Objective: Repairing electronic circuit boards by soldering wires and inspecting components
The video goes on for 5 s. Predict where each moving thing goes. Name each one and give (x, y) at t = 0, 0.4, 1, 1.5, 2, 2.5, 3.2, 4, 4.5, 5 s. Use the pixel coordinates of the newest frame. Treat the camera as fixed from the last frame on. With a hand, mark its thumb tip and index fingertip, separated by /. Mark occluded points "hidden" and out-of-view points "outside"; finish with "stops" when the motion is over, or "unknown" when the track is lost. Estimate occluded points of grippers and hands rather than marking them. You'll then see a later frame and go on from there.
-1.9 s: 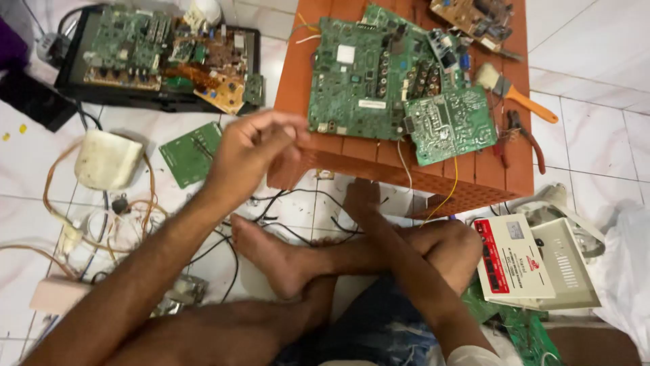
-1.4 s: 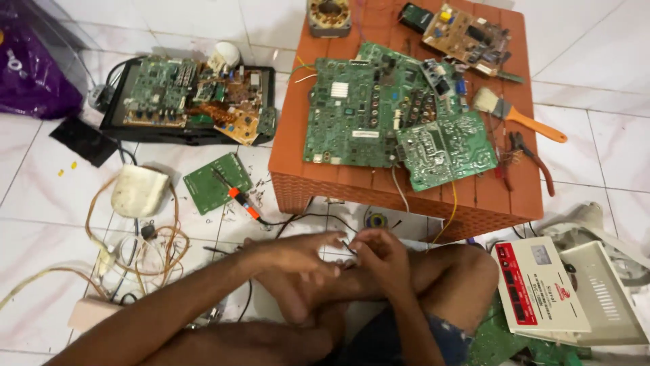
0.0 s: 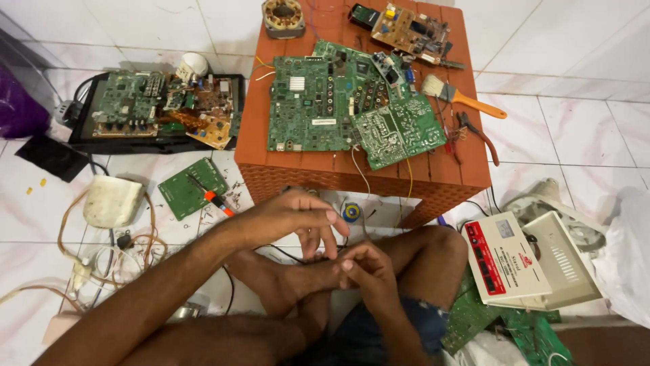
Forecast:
orange and black soldering iron: (210, 196) (210, 196) (210, 196) (210, 196) (210, 196) (294, 181) (579, 129) hidden hidden (618, 62)
thin silver solder wire: (345, 244) (356, 228) (335, 229) (271, 141) (157, 89) (193, 140) (330, 153) (371, 265) hidden hidden
left hand: (336, 219)/(347, 236) (325, 205)/(345, 190) (334, 225)/(331, 237) (283, 164)/(294, 164) (210, 133)/(218, 119) (220, 157)/(226, 150) (360, 185)/(365, 181) (364, 263)/(365, 263) (287, 207)/(283, 202) (331, 199)/(332, 195)
right hand: (344, 261)/(345, 263) (357, 259)/(359, 261) (345, 244)/(349, 249) (288, 235)/(291, 233) (213, 222)/(214, 216) (228, 225)/(234, 235) (556, 211)/(562, 168) unknown

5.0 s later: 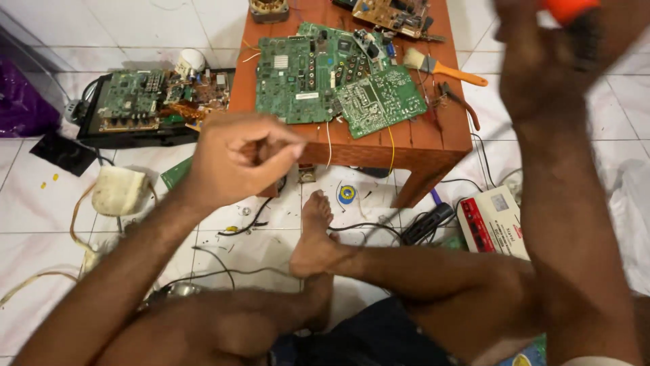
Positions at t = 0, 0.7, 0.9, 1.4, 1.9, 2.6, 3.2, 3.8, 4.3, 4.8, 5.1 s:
orange and black soldering iron: (574, 12) (536, 138) (505, 151) (466, 148) (458, 149) (453, 147) (457, 149) (450, 151) (450, 149) (452, 154) (452, 157)
left hand: (300, 148)/(301, 145) (375, 91)/(376, 89) (383, 95)/(383, 92) (384, 101)/(381, 91) (382, 102)/(378, 96) (376, 101)/(374, 97) stops
right hand: outside/(524, 52) (585, 138)/(554, 147) (543, 147)/(532, 138) (490, 130)/(486, 128) (480, 129)/(476, 127) (476, 126)/(472, 123) (478, 130)/(475, 128) (468, 131)/(464, 130) (470, 131)/(467, 130) (471, 140)/(467, 135) (474, 146)/(469, 141)

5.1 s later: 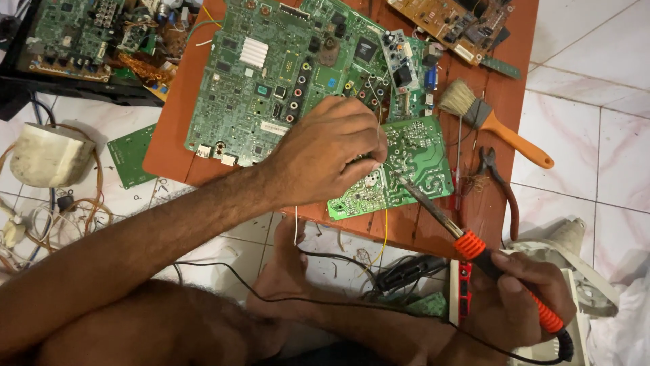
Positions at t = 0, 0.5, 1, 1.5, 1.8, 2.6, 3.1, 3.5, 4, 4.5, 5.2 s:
orange and black soldering iron: (469, 246) (469, 246) (467, 248) (474, 229) (490, 220) (452, 235) (434, 239) stops
right hand: (507, 285)/(502, 264) (508, 287)/(502, 266) (501, 292)/(494, 267) (500, 283)/(503, 254) (514, 297)/(497, 267) (446, 265)/(455, 247) (438, 269)/(446, 248) stops

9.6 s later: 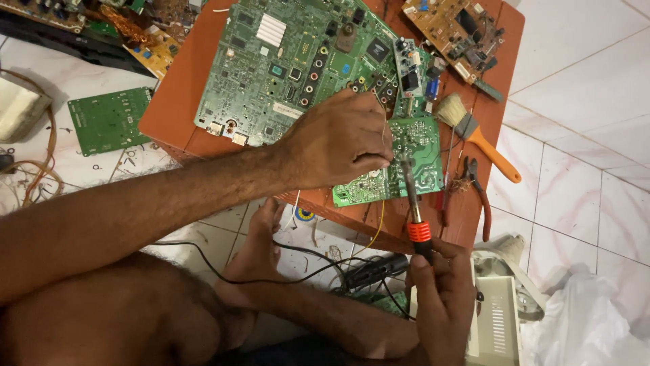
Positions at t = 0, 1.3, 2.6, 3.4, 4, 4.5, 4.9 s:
orange and black soldering iron: (418, 232) (418, 232) (453, 231) (478, 260) (410, 257) (191, 219) (99, 143)
thin silver solder wire: (385, 117) (379, 113) (383, 94) (336, 69) (170, 28) outside hidden
left hand: (391, 168)/(387, 158) (391, 166)/(389, 157) (407, 132)/(403, 127) (370, 130)/(368, 123) (240, 54)/(261, 43) unknown
right hand: (421, 259)/(426, 243) (420, 259)/(428, 242) (448, 261)/(459, 245) (447, 275)/(468, 263) (390, 280)/(382, 265) (197, 259)/(190, 246) (56, 203)/(60, 192)

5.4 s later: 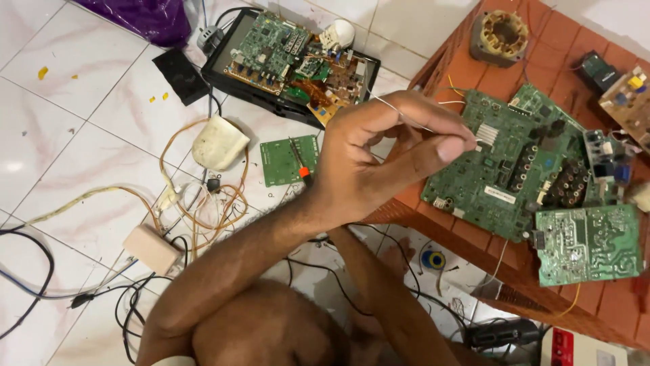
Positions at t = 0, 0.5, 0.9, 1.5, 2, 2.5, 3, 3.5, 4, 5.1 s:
orange and black soldering iron: (304, 172) (312, 174) (319, 176) (331, 180) stops
thin silver solder wire: (406, 119) (441, 129) (475, 159) (558, 180) (591, 232) hidden hidden hidden hidden hidden
green and brown circuit board with yellow and white wires: (587, 244) (587, 244) (587, 244) (587, 244) (587, 244) (594, 252) (619, 254) outside outside outside
left hand: (456, 147)/(462, 139) (493, 162)/(492, 154) (513, 189)/(506, 187) (582, 216)/(579, 214) (600, 258)/(614, 267) (563, 309)/(590, 279) (605, 301)/(624, 283) outside outside outside
right hand: (192, 241)/(191, 231) (207, 248)/(206, 237) (268, 227)/(268, 215) (588, 354)/(579, 341) outside outside outside outside outside outside

